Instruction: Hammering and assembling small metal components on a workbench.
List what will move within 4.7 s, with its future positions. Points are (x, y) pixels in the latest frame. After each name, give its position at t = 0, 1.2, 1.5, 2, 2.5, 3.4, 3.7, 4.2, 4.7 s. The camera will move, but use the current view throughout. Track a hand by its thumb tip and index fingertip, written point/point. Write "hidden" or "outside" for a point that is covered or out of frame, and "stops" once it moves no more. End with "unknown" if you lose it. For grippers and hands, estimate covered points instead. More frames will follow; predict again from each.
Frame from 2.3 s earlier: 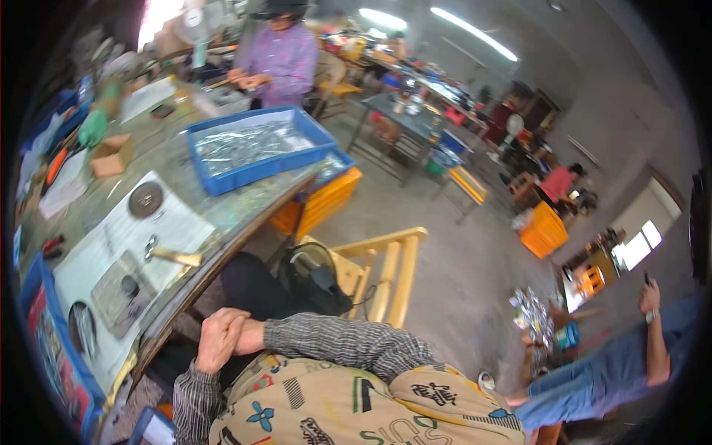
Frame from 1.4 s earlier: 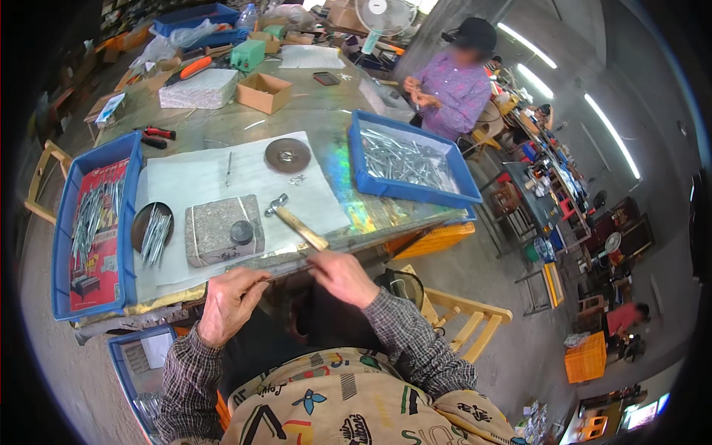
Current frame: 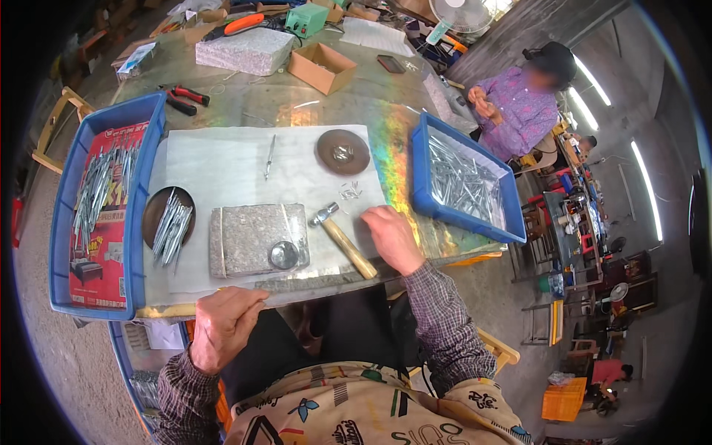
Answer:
slim metal tweezers: hidden hidden hidden hidden hidden hidden hidden (103, 188) (166, 197)
right hand: (375, 228)/(363, 217) (353, 210)/(356, 208) (366, 215)/(370, 213) (366, 224)/(368, 220) (364, 225)/(367, 221) (366, 229)/(365, 220) (368, 229)/(364, 221) (365, 229)/(363, 225) (362, 233)/(363, 231)

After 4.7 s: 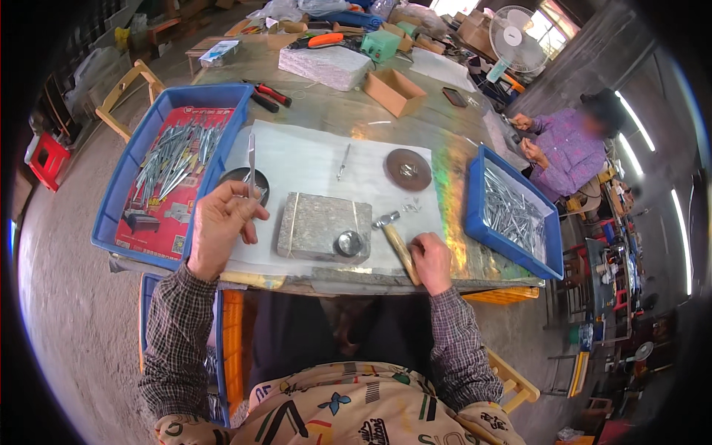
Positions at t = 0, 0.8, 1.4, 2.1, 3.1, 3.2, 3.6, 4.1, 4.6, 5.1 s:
small hammer with wooden handle: (398, 245) (398, 245) (398, 245) (398, 245) (398, 245) (398, 245) (399, 244) (397, 244) (398, 243) (432, 221)
slim metal tweezers: (251, 169) (305, 218) (311, 225) (328, 247) (327, 254) (328, 250) (326, 215) (329, 216) (346, 222) (350, 220)
left hand: (253, 198)/(255, 194) (308, 236)/(315, 227) (324, 243)/(325, 236) (337, 256)/(339, 247) (334, 259)/(333, 253) (334, 252)/(334, 246) (339, 227)/(339, 219) (339, 226)/(340, 219) (344, 229)/(343, 218) (346, 230)/(347, 219)
right hand: (415, 246)/(416, 244) (415, 246)/(417, 245) (410, 252)/(413, 249) (362, 279)/(366, 274) (357, 278)/(361, 276) (361, 277)/(365, 273) (405, 265)/(409, 251) (404, 266)/(410, 249) (407, 265)/(410, 249) (439, 252)/(448, 236)

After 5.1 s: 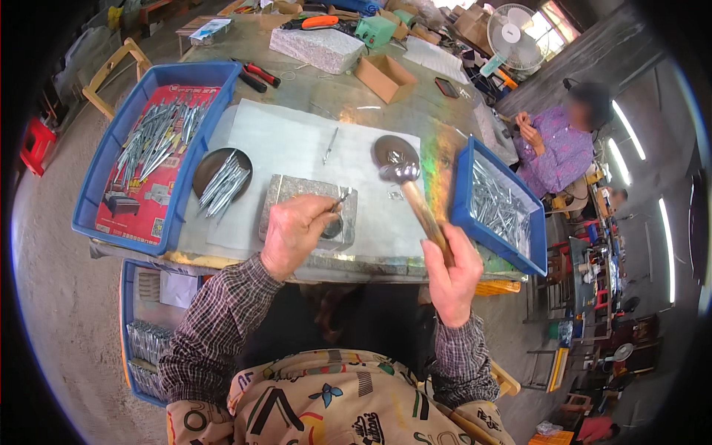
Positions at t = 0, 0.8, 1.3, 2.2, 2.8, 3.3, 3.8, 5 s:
small hammer with wooden handle: (421, 209) (397, 216) (457, 212) (408, 229) (391, 231) (379, 235) (376, 237) hidden
slim metal tweezers: (335, 205) (336, 212) (336, 209) (305, 186) (288, 195) (271, 189) (224, 188) (244, 189)
left hand: (330, 215)/(332, 204) (333, 217)/(334, 205) (333, 217)/(333, 205) (318, 201)/(322, 196) (301, 206)/(305, 201) (278, 205)/(278, 198) (219, 194)/(217, 184) (247, 220)/(246, 207)
right hand: (426, 242)/(436, 225) (420, 252)/(424, 229) (450, 261)/(458, 235) (418, 254)/(423, 242) (399, 251)/(406, 236) (389, 257)/(394, 240) (385, 257)/(393, 241) (337, 156)/(344, 154)

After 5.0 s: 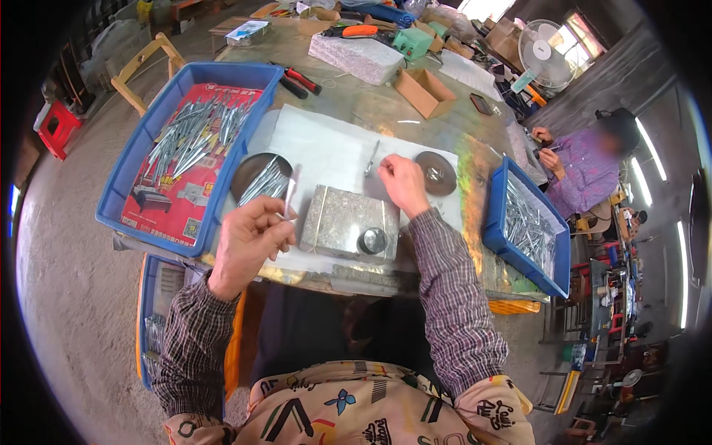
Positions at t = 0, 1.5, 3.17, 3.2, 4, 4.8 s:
slim metal tweezers: (289, 198) (369, 281) (409, 217) (409, 215) (269, 171) (268, 174)
slim metal tweezers: (372, 158) (393, 284) (418, 217) (418, 215) (403, 177) (370, 169)
left hand: (291, 229)/(290, 216) (371, 267)/(375, 261) (427, 191)/(424, 186) (428, 189)/(425, 183) (276, 175)/(272, 168) (269, 186)/(265, 179)
right hand: (377, 170)/(384, 168) (392, 284)/(391, 255) (422, 206)/(427, 162) (423, 204)/(427, 160) (398, 171)/(406, 150) (372, 173)/(372, 166)

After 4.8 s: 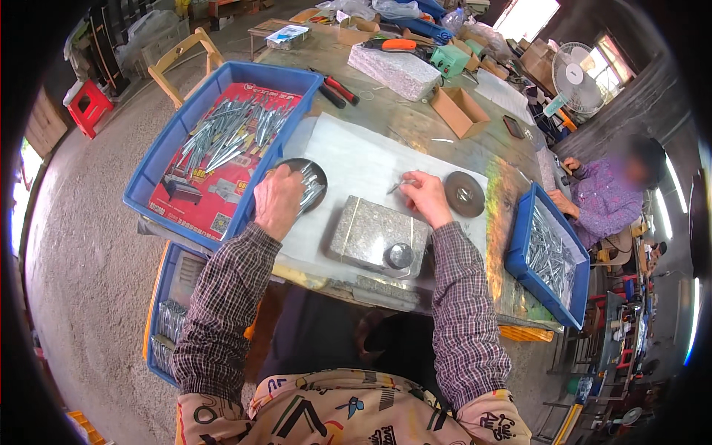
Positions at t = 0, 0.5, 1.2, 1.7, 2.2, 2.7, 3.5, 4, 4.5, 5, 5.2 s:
bunch of metal tweezers: (307, 190) (304, 188) (306, 185) (303, 181) (304, 180) (305, 181) (311, 155) (293, 169) (296, 164) (274, 265) (215, 286)
left hand: (300, 190)/(296, 183) (308, 203)/(296, 187) (295, 196)/(293, 185) (295, 190)/(294, 182) (296, 187)/(294, 177) (296, 186)/(293, 171) (304, 161)/(303, 151) (308, 168)/(304, 157) (311, 166)/(311, 162) (289, 269)/(286, 265) (228, 295)/(229, 283)
right hand: (402, 187)/(403, 180) (433, 221)/(434, 211) (457, 264)/(456, 258) (456, 267)/(455, 262) (455, 267)/(453, 263) (453, 268)/(452, 264) (453, 268)/(452, 263) (454, 268)/(453, 263) (455, 268)/(453, 264) (462, 263)/(458, 260) (461, 261)/(458, 257)

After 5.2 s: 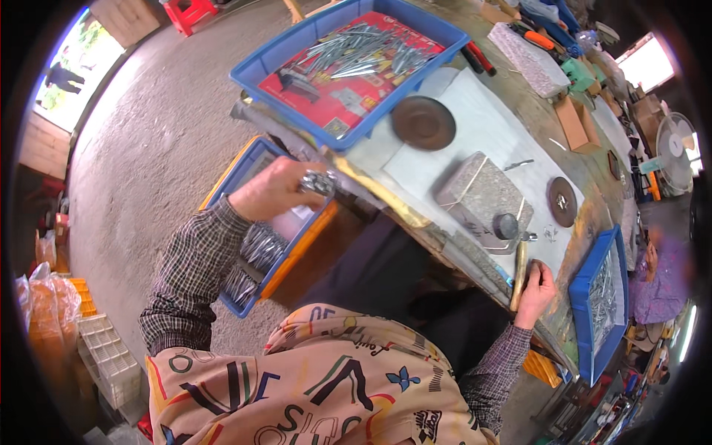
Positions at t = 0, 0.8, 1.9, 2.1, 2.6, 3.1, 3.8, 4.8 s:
bunch of metal tweezers: (317, 182) (222, 210) (228, 212) stops
left hand: (319, 199)/(324, 188) (228, 216)/(225, 209) (232, 221)/(230, 206) (228, 216)/(228, 205) (219, 207)/(221, 197) (224, 210)/(225, 201) (238, 210)/(220, 199) (245, 212)/(222, 196)

